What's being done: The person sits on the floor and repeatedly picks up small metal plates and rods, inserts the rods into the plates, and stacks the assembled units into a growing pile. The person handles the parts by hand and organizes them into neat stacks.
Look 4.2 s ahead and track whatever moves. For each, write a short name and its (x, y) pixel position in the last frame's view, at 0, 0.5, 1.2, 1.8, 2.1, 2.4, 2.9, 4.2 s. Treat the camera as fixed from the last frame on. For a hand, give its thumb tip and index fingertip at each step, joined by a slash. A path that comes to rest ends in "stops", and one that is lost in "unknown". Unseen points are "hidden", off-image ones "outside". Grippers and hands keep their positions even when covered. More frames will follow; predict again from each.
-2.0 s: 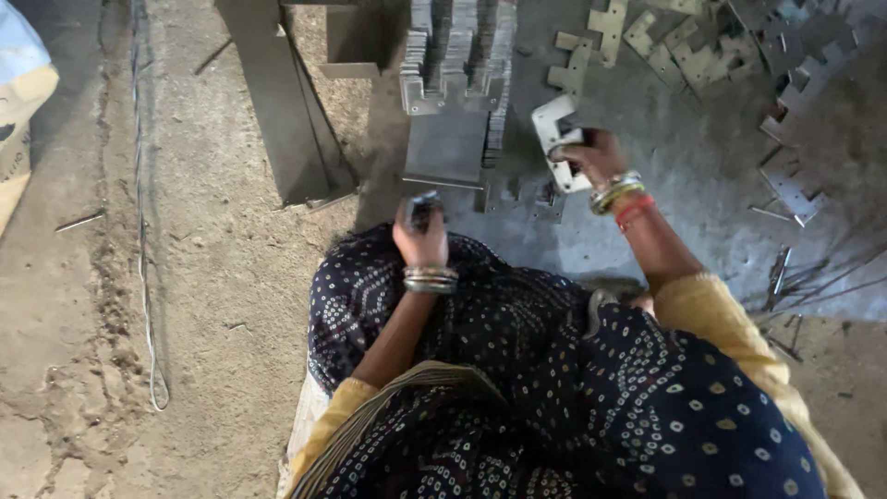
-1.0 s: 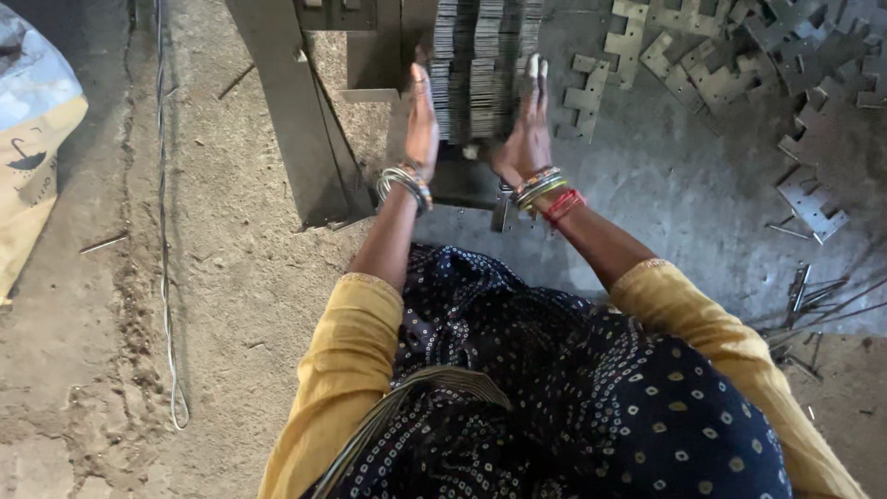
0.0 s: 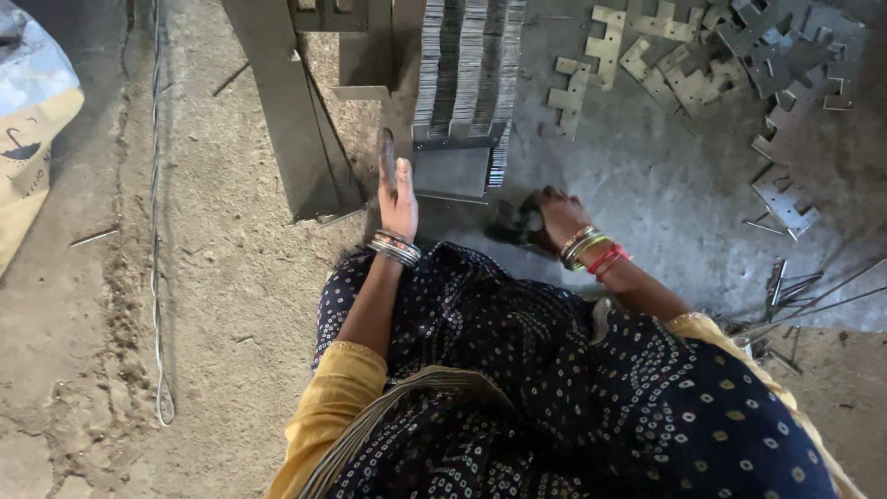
notched metal hinge plate: (521, 226) (477, 161) hidden hidden hidden hidden hidden hidden
pair of long thin metal rods: (825, 298) (825, 298) (825, 298) (825, 298) (825, 298) outside outside outside
left hand: (402, 166)/(393, 146) (379, 148)/(379, 131) (412, 98)/(411, 77) (417, 140)/(402, 129) (434, 147)/(408, 142) (430, 150)/(404, 143) (409, 156)/(394, 153) (427, 149)/(406, 143)
right hand: (540, 219)/(535, 201) (498, 171)/(495, 138) (465, 156)/(523, 84) (733, 227)/(791, 223) (764, 291)/(779, 309) (815, 300)/(837, 298) (867, 323)/(879, 336) (839, 234)/(869, 234)

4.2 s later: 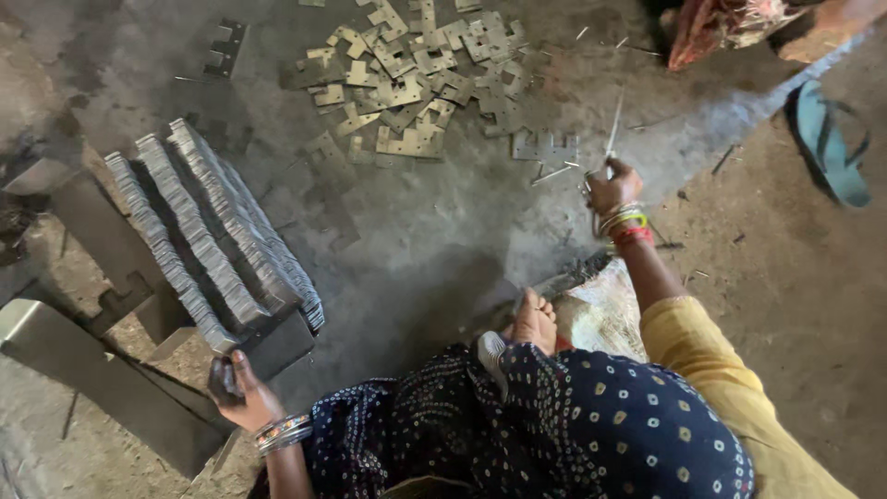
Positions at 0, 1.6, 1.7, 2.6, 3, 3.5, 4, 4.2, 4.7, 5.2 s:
pair of long thin metal rods: (613, 139) (555, 101) (551, 121) (528, 141) (522, 63) (485, 139) (438, 106) (388, 57) (421, 145) (298, 107)
heap of loose hinge plates: (413, 80) (413, 80) (413, 80) (413, 80) (413, 80) (413, 80) (400, 84) (401, 83) (406, 106) (409, 109)
right hand: (590, 174)/(608, 158) (552, 143)/(557, 126) (555, 164)/(561, 148) (535, 188)/(541, 158) (509, 81)/(522, 75) (490, 177)/(494, 152) (453, 146)/(459, 125) (415, 94)/(410, 68) (461, 227)/(465, 197) (363, 167)/(362, 140)

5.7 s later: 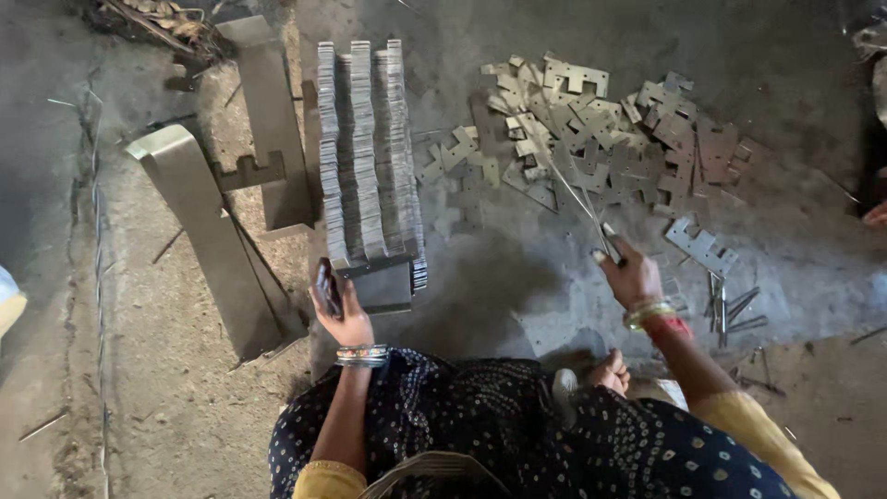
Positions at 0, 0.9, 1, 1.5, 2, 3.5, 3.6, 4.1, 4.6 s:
pair of long thin metal rods: (561, 173) (572, 178) (585, 190) (535, 157) (617, 221) (845, 236) (827, 244) (737, 258) (727, 240)
heap of loose hinge plates: (596, 132) (592, 131) (594, 132) (602, 142) (586, 149) (615, 156) stops
left hand: (346, 283)/(326, 270) (351, 275)/(330, 265) (353, 273)/(330, 263) (352, 273)/(326, 264) (358, 273)/(339, 263) (352, 258)/(339, 252) (355, 257)/(341, 250) (365, 251)/(354, 246) (356, 258)/(335, 256)
right hand: (594, 252)/(608, 231) (627, 246)/(637, 223) (647, 263)/(659, 240) (547, 179)/(566, 156) (684, 260)/(684, 234) (790, 269)/(810, 273) (756, 265)/(780, 267) (650, 350)/(684, 322) (675, 287)/(699, 249)

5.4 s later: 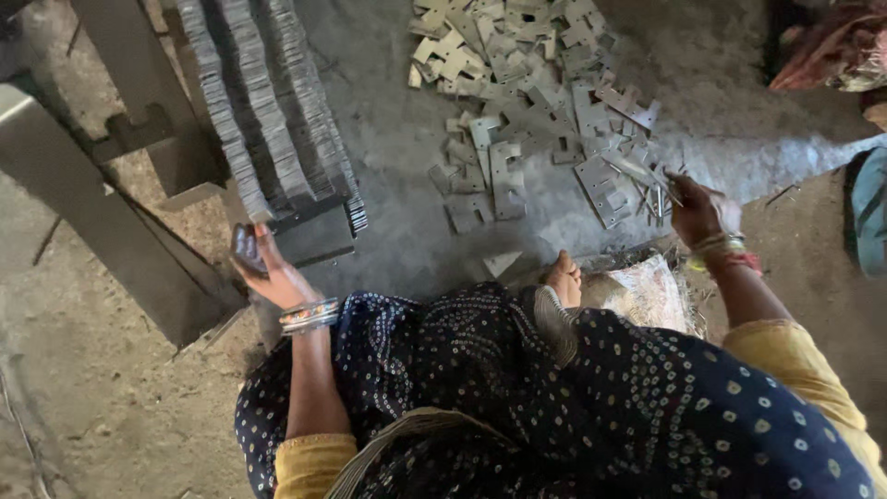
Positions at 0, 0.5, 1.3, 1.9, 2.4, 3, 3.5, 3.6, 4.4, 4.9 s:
pair of long thin metal rods: (635, 169) (609, 118) (744, 126) (701, 146) stops
small stack of hinge plates: hidden hidden hidden hidden hidden (485, 190) (480, 202) (476, 210) (463, 219) (463, 224)
left hand: (261, 232)/(248, 230) (264, 232)/(231, 235) (380, 230)/(348, 214) (419, 236)/(416, 226) (469, 223)/(469, 214) (447, 177)/(495, 186) (463, 190)/(473, 185) (456, 193)/(460, 184) (437, 201)/(451, 201) (431, 193)/(459, 201)
right hand: (672, 191)/(666, 172) (601, 152)/(609, 133) (705, 194)/(730, 175) (621, 111)/(625, 74) (589, 161)/(594, 135) (635, 170)/(634, 145) (583, 169)/(581, 150) (565, 160)/(580, 145) (576, 145)/(598, 130) (533, 178)/(529, 148)

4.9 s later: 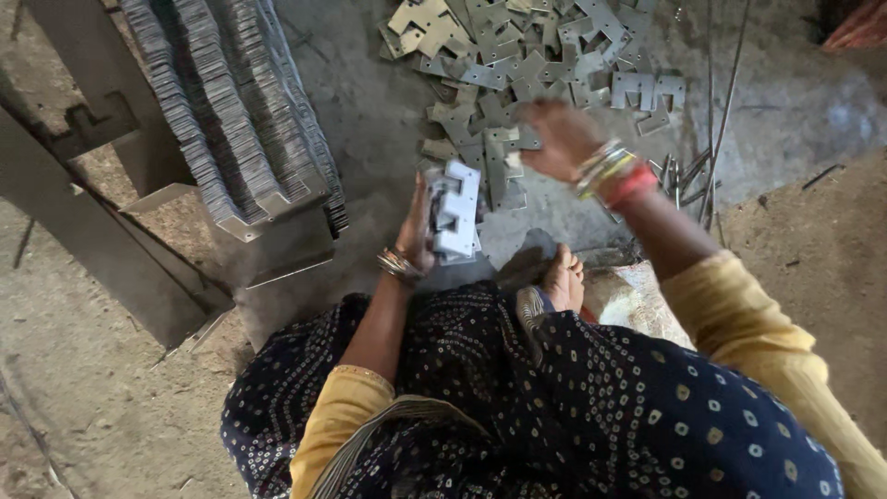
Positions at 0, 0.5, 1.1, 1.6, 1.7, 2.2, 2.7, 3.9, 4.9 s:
small stack of hinge plates: (452, 212) (446, 211) (438, 205) (426, 202) (428, 200) (426, 197) (436, 212) (429, 227) (423, 227)
notched metal hinge plate: hidden hidden hidden hidden hidden (449, 228) (464, 205) stops
left hand: (414, 180)/(449, 186) (403, 190)/(442, 186) (435, 199)/(433, 180) (440, 214)/(427, 193) (437, 210)/(426, 189) (441, 208)/(428, 188) (433, 211)/(441, 196) (379, 208)/(419, 194) (382, 211)/(403, 202)
right hand: (529, 161)/(525, 127) (509, 168)/(510, 146) (461, 229)/(452, 208) (456, 237)/(453, 201) (456, 241)/(450, 214) (470, 226)/(474, 194) (500, 163)/(509, 119) (524, 159)/(496, 128) (458, 150)/(442, 130)

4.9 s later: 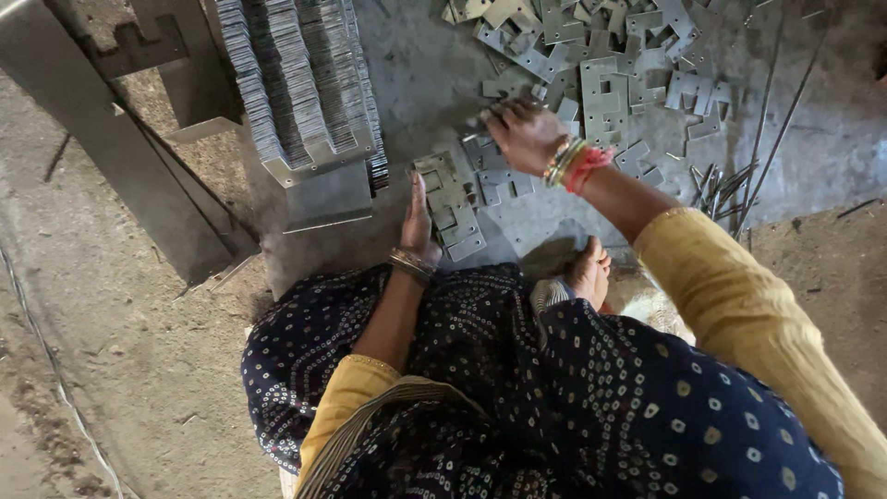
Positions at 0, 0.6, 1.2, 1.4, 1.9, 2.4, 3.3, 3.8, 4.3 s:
notched metal hinge plate: (510, 184) (510, 184) (510, 184) (510, 184) (510, 184) (510, 184) (515, 168) (489, 182) hidden
notched metal hinge plate: hidden hidden hidden hidden (497, 130) (497, 130) (497, 130) (497, 130) (512, 160)
left hand: (413, 183)/(433, 178) (432, 183)/(447, 179) (436, 191)/(450, 182) (430, 186)/(447, 178) (419, 178)/(427, 167) (429, 163)/(458, 172) (416, 163)/(465, 164) (414, 166)/(458, 163) (418, 173)/(433, 163)
right hand: (497, 130)/(484, 108) (495, 131)/(530, 95) (496, 122)/(522, 102) (491, 138)/(498, 121) (590, 123)/(621, 83) (583, 129)/(572, 105) (537, 180)/(523, 149) (531, 166)/(528, 151) (525, 174)/(505, 150)

